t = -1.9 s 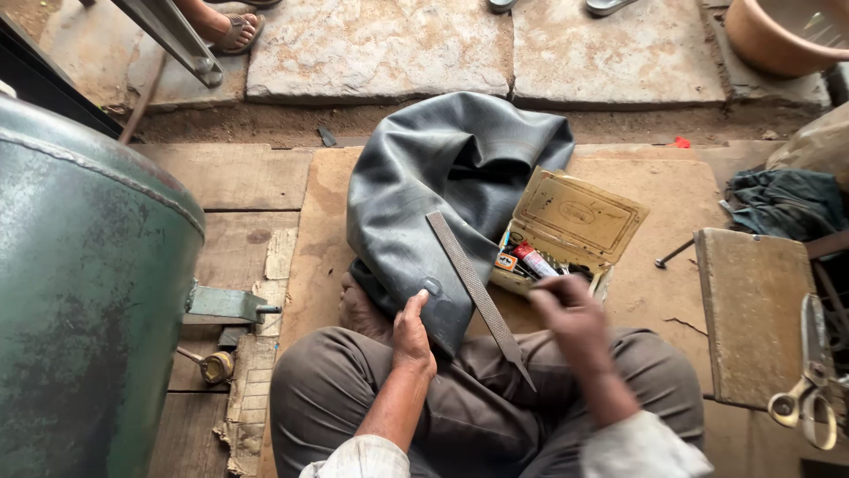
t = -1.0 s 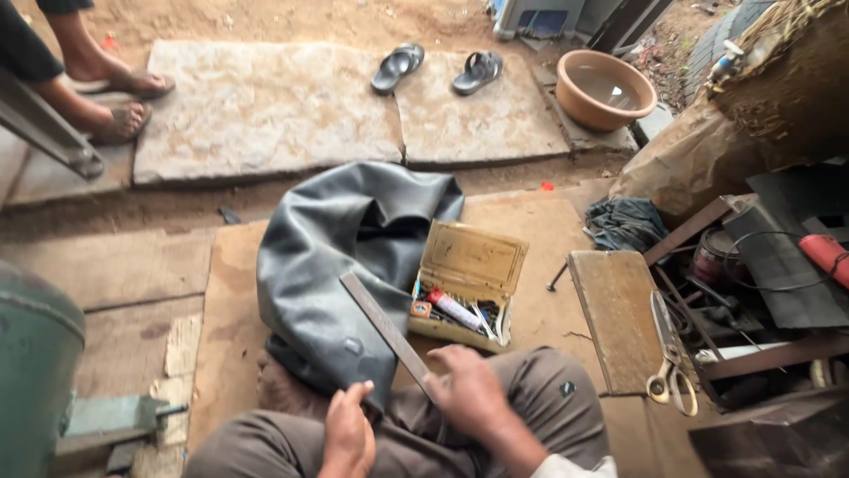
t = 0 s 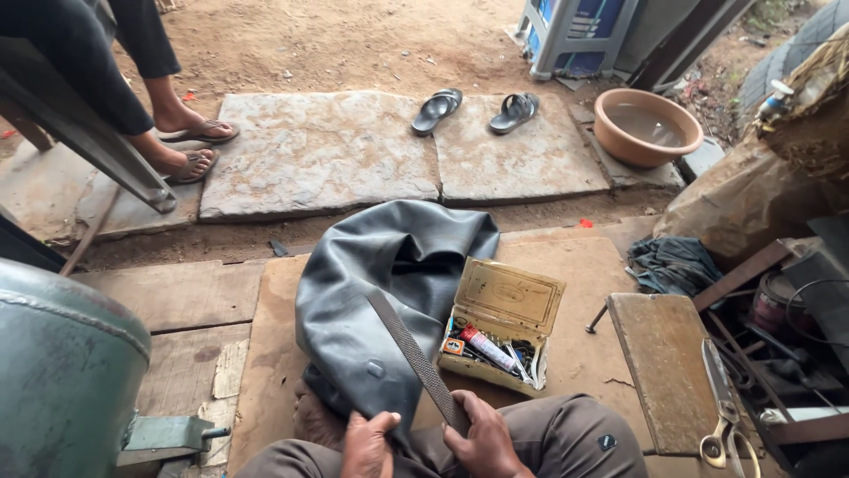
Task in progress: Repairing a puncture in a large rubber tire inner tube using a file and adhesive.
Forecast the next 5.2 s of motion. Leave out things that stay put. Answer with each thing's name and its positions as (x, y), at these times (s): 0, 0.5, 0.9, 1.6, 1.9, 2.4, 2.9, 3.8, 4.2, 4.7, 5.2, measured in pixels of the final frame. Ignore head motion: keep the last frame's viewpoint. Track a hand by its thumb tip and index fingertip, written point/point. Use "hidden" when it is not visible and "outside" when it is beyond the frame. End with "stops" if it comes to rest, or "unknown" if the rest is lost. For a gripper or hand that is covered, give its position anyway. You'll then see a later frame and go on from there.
long metal file: (421, 365) (401, 375) (411, 385) (431, 395) (433, 401) (445, 396) (404, 438) (387, 342) (397, 395) (422, 442) (424, 418)
black rubber inner tube: (387, 295) (383, 290) (376, 299) (374, 300) stops
left hand: (395, 418)/(382, 389) (392, 419)/(382, 395) (393, 427)/(386, 396) (393, 428)/(385, 393) (389, 424)/(379, 384) (388, 425)/(385, 400) (385, 424)/(385, 404) (387, 426)/(386, 402) (389, 428)/(390, 408) (390, 428)/(390, 406) (388, 428)/(387, 402)
right hand: (445, 426)/(453, 395) (431, 430)/(432, 436) (446, 416)/(439, 441) (466, 443)/(459, 437) (470, 455)/(465, 442) (488, 459)/(485, 432) (435, 477)/(428, 441) (410, 402)/(413, 373) (432, 453)/(432, 421) outside/(457, 464) (451, 471)/(450, 437)

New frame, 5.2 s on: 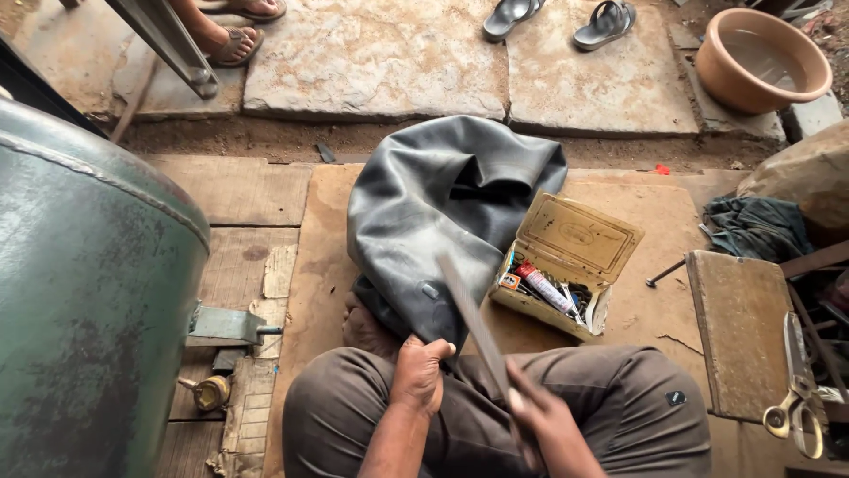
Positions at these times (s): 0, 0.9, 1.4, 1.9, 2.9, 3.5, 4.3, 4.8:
long metal file: (486, 343) (461, 320) (478, 359) (484, 335) (450, 293) (453, 308) (449, 263) (457, 302)
right hand: (509, 395)/(506, 363) (485, 387)/(483, 354) (509, 422)/(506, 391) (507, 392)/(506, 359) (474, 353)/(473, 321) (482, 369)/(479, 337) (471, 324)/(471, 295) (485, 362)/(485, 332)

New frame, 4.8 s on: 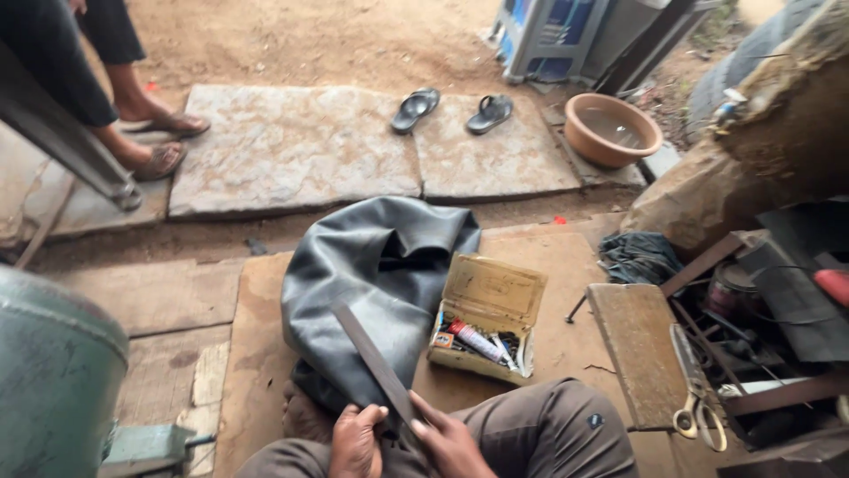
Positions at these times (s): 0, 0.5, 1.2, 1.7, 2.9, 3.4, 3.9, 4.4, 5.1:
long metal file: (382, 372) (398, 415) (398, 406) (413, 392) (388, 350) (368, 348) (394, 382) (418, 414) (415, 422)
left hand: (381, 408)/(379, 401) (378, 423)/(378, 413) (373, 404)/(375, 394) (378, 405)/(377, 393) (378, 406)/(377, 392) (373, 404)/(370, 396) (370, 404)/(369, 390) (372, 400)/(370, 396) (370, 401)/(369, 380)
right hand: (417, 427)/(414, 396) (408, 404)/(407, 377) (405, 400)/(405, 375) (434, 417)/(432, 390) (412, 400)/(409, 373) (392, 392)/(392, 365) unknown

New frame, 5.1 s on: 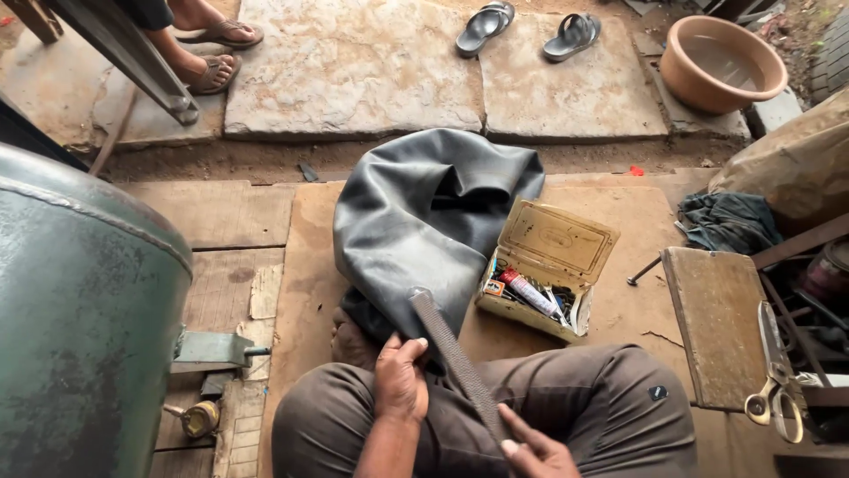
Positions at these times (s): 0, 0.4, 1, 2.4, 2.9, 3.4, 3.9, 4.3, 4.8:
long metal file: (463, 369) (452, 288) (442, 280) (461, 304) (430, 292) (446, 325) (461, 364) (449, 291) (435, 286)
right hand: (503, 441)/(497, 407) (475, 354)/(477, 326) (460, 334)/(463, 308) (486, 359)/(486, 330) (451, 344)/(452, 318) (473, 383)/(470, 352) (501, 430)/(495, 399) (469, 346)/(470, 318) (453, 342)/(455, 316)

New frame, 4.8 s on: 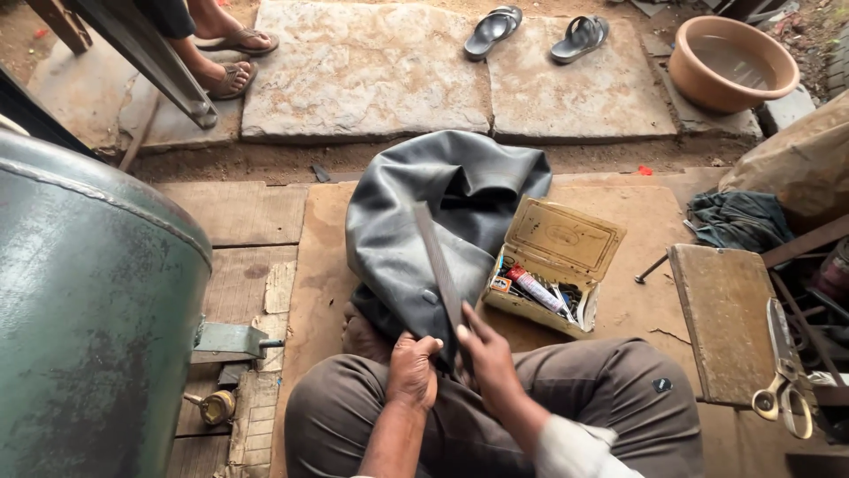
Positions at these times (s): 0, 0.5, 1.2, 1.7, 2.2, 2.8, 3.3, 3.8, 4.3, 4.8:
long metal file: (444, 279) (463, 332) (460, 322) (481, 353) (481, 328) (458, 280) (442, 276) (451, 317) (480, 352) (472, 288)
right hand: (462, 335)/(464, 309) (493, 391)/(490, 362) (486, 395)/(484, 363) (517, 412)/(510, 383) (502, 377)/(499, 348) (486, 343)/(487, 314) (465, 330)/(464, 305) (484, 380)/(482, 349) (515, 410)/(510, 380) (494, 346)/(493, 318)

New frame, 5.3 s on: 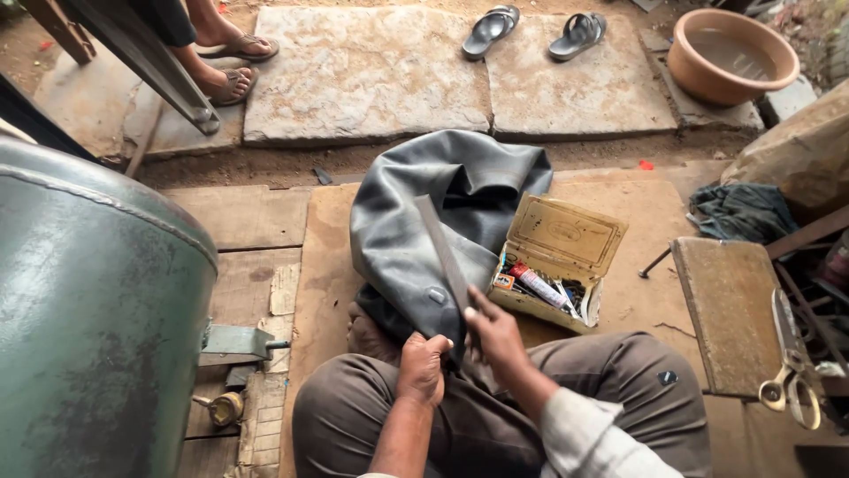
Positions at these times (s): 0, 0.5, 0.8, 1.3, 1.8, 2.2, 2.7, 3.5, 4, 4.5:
long metal file: (452, 271) (455, 319) (468, 278) (471, 285) (475, 290) (476, 298) (480, 314) (501, 336) (491, 331) (479, 328)
black rubber inner tube: (440, 226) (439, 226) (440, 226) (440, 215) (438, 205) (439, 216) (443, 231) (439, 227) stops
left hand: (449, 342)/(447, 334) (447, 342)/(446, 335) (442, 342)/(438, 333) (414, 310)/(432, 306) (413, 302)/(430, 297) (416, 308)/(436, 305) (421, 313)/(440, 309) (407, 310)/(426, 297) stops
right hand: (469, 320)/(469, 295) (487, 377)/(483, 347) (485, 325)/(485, 299) (498, 328)/(492, 337) (498, 308)/(493, 336) (494, 314)/(490, 340) (483, 345)/(482, 353) (523, 345)/(515, 365) (516, 355)/(512, 383) (510, 374)/(509, 404)

